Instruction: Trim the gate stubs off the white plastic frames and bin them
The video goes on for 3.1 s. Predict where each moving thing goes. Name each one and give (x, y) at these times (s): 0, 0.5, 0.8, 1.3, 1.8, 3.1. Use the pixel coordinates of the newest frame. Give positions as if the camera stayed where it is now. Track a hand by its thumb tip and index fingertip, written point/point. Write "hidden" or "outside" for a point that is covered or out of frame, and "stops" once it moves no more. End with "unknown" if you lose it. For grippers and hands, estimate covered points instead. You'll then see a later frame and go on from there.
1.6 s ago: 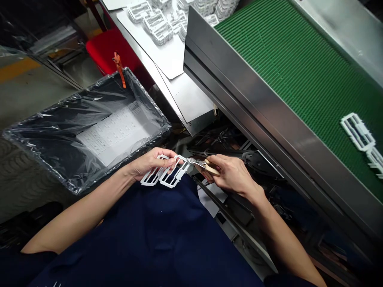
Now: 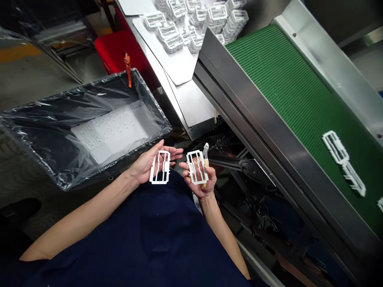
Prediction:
wooden-handled cutting pliers: (206, 157) (184, 162) (187, 159) (201, 101) (197, 103) (197, 103)
white plastic frame: (197, 167) (170, 170) (163, 164) (142, 156) (120, 145) (105, 128)
white plastic frame: (160, 167) (162, 172) (155, 167) (134, 162) (118, 147) (103, 130)
left hand: (165, 142)/(176, 150) (165, 146)/(175, 154) (156, 143)/(165, 148) (131, 138)/(143, 137) (111, 133)/(120, 136) (104, 120)/(107, 122)
right hand: (203, 166)/(192, 163) (176, 167)/(171, 167) (180, 161)/(176, 160) (190, 97)/(201, 97) (115, 156)/(125, 153) (103, 130)/(110, 132)

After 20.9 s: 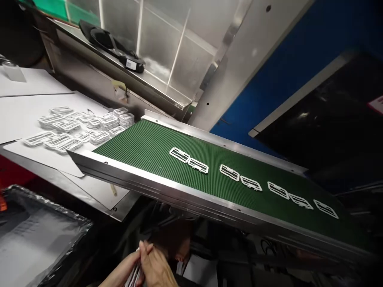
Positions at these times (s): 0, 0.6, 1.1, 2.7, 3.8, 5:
wooden-handled cutting pliers: hidden hidden hidden (110, 219) (126, 233) outside
white plastic frame: (135, 275) (122, 258) (104, 262) outside outside outside
white plastic frame: (179, 155) (177, 152) (157, 182) (20, 282) (79, 270) outside
left hand: (154, 241)/(155, 256) (137, 229)/(136, 240) (123, 230)/(130, 229) outside (50, 265)/(61, 267) outside
right hand: (130, 284)/(142, 240) (177, 157)/(183, 151) (164, 178)/(166, 183) (114, 223)/(114, 229) (103, 261)/(115, 250) outside

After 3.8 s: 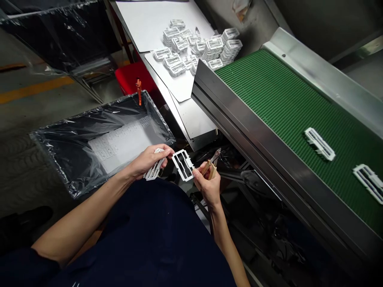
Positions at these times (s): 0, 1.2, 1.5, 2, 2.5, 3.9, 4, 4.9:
wooden-handled cutting pliers: (212, 163) (188, 186) (197, 196) (201, 195) (200, 195) (201, 189) (202, 189) (203, 184)
white plastic frame: (154, 166) (163, 175) (170, 178) (174, 179) (176, 181) (168, 189) (168, 189) (173, 187)
white plastic frame: (184, 165) (172, 195) (175, 198) (177, 198) (178, 201) (173, 190) (173, 190) (178, 186)
left hand: (173, 150)/(174, 156) (177, 179)/(175, 183) (184, 182)/(182, 187) (186, 182)/(185, 188) (188, 185)/(185, 190) (182, 168)/(190, 180) (182, 169)/(190, 180) (187, 164)/(196, 175)
right hand: (195, 170)/(201, 169) (179, 193)/(180, 190) (204, 204)/(200, 189) (212, 204)/(207, 189) (214, 199)/(214, 198) (206, 194)/(206, 191) (207, 193)/(208, 194) (206, 187)/(209, 183)

